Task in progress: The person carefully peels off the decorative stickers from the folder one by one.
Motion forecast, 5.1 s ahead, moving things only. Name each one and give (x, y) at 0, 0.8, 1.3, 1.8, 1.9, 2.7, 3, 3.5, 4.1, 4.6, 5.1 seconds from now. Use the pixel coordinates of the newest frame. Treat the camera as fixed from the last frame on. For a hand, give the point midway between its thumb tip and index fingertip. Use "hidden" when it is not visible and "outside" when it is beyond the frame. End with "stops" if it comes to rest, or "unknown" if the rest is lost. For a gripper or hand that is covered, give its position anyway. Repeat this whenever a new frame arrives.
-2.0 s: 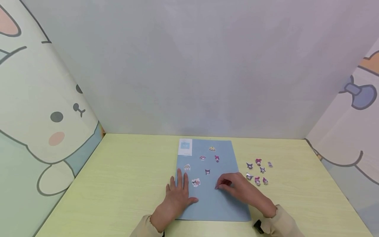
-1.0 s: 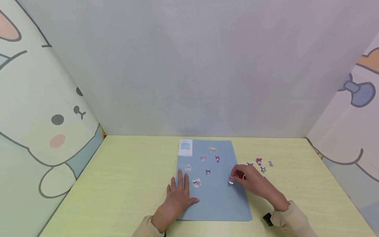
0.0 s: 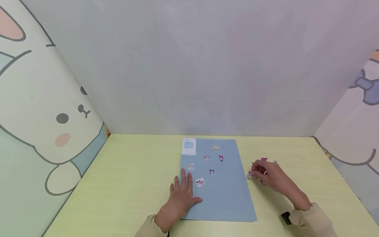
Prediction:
small pink-purple character sticker: (250, 174) (265, 172) (273, 174) (276, 175) (276, 176) (277, 176) hidden hidden hidden hidden (277, 176)
right hand: (254, 176) (267, 175) (276, 176) (278, 177) (279, 177) (278, 176) (276, 175) (270, 175) (258, 175) (253, 179) (246, 185)

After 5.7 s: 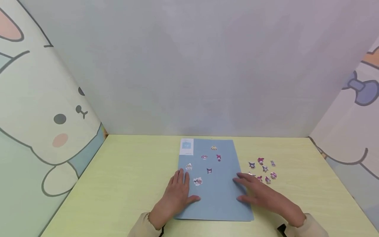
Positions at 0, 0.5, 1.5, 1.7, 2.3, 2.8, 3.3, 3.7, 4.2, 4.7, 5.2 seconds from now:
small white character sticker: (189, 167) (189, 167) (189, 167) (189, 167) (190, 167) (191, 168) (190, 168) (190, 168) (185, 166) (179, 166) (173, 165)
left hand: (193, 189) (192, 188) (191, 174) (191, 172) (189, 169) (189, 168) (189, 168) (188, 167) (185, 164) (178, 163) (172, 163)

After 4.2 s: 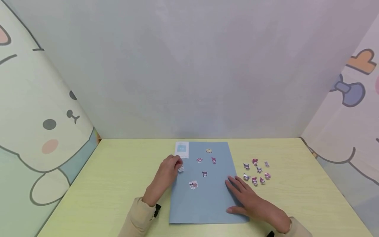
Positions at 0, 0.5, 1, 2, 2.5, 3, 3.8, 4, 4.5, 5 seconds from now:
small white character sticker: (181, 170) (174, 170) (168, 169) (163, 171) stops
left hand: (180, 167) (174, 167) (168, 167) (161, 171) (161, 171) (163, 170) (173, 169) (178, 170) (186, 175) (192, 179)

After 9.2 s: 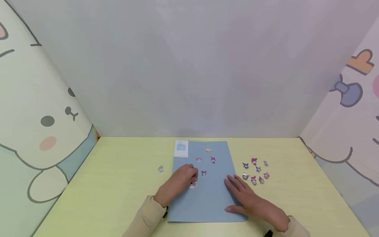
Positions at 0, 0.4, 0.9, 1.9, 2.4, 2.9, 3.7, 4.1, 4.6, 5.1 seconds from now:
larger white, purple and pink sticker: (193, 184) (193, 184) (192, 184) (193, 184) (193, 184) (192, 184) (189, 182) (185, 180) (179, 178) (173, 177)
left hand: (196, 182) (195, 182) (195, 183) (195, 185) (194, 185) (194, 185) (191, 181) (187, 179) (181, 178) (175, 176)

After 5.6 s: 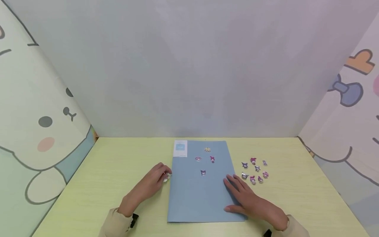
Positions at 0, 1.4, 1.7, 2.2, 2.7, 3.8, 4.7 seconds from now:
larger white, purple and pink sticker: (166, 178) (154, 179) stops
left hand: (168, 177) (157, 182) (156, 182) (165, 175) (170, 173) (187, 174) (195, 174)

